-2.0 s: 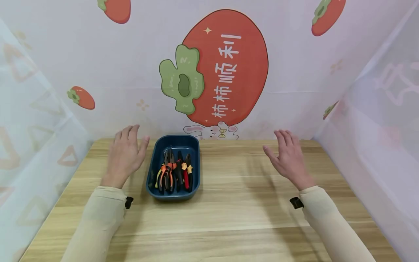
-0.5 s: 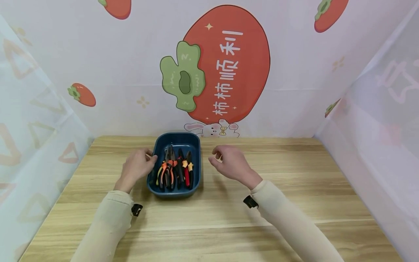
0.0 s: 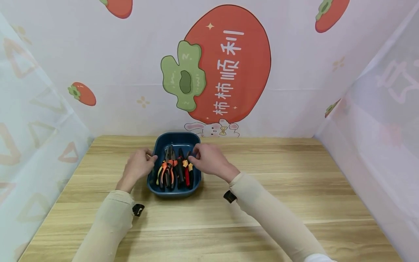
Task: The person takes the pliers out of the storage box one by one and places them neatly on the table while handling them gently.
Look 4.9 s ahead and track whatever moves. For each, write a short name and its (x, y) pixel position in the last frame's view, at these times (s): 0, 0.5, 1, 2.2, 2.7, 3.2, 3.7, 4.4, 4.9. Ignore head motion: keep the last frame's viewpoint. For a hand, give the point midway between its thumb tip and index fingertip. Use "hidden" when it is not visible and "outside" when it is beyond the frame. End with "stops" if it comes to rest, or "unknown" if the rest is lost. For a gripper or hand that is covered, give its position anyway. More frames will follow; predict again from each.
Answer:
right hand: (187, 158) (180, 158) (179, 165) (175, 167) (175, 167) (178, 169) (178, 167) (171, 172) (172, 173)

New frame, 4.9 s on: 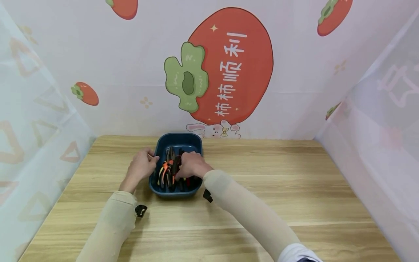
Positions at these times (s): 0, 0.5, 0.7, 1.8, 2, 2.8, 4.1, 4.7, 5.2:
black pliers with yellow-orange collars: hidden (181, 161) (181, 158) (190, 154) (192, 153) (204, 147) (217, 154) stops
right hand: (174, 173) (176, 169) (176, 166) (188, 157) (190, 157) (199, 154) (213, 163) stops

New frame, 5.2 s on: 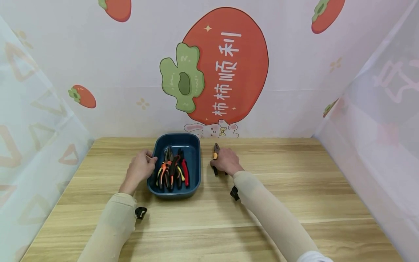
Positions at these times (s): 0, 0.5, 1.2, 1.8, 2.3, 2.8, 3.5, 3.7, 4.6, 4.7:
right hand: (212, 163) (212, 163) (212, 164) (211, 160) (211, 160) (211, 164) (191, 156) (183, 155) (173, 169) (173, 169)

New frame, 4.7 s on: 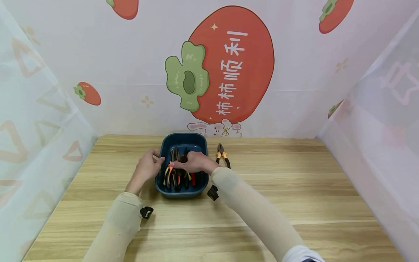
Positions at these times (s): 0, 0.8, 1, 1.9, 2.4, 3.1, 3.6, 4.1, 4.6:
red and black pliers: (187, 162) (187, 162) (187, 162) (184, 163) (182, 162) (180, 159) (186, 147) (194, 144) (208, 148)
right hand: (176, 168) (175, 169) (174, 169) (176, 168) (175, 172) (175, 169) (181, 156) (190, 155) (203, 159)

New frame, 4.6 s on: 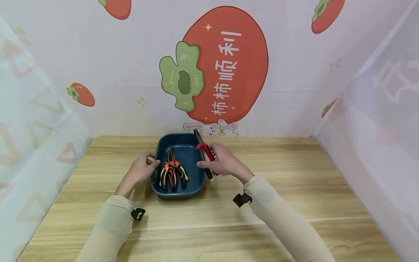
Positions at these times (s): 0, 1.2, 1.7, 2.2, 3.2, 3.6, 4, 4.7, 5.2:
red and black pliers: (203, 148) (234, 148) (236, 150) stops
right hand: (199, 159) (229, 159) (231, 160) (230, 162) (229, 163) (229, 163) (231, 161) (217, 158) (195, 160)

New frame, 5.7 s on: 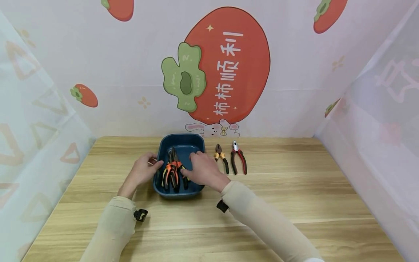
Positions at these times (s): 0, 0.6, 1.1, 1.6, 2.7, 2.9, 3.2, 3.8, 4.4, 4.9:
orange and black long-nose pliers: (176, 165) (176, 165) (176, 165) (176, 165) (174, 166) (175, 167) (173, 169) (174, 161) (175, 155) (184, 153)
right hand: (182, 166) (175, 172) (171, 175) (172, 178) (174, 181) (172, 183) (172, 183) (172, 173) (172, 166) (181, 164)

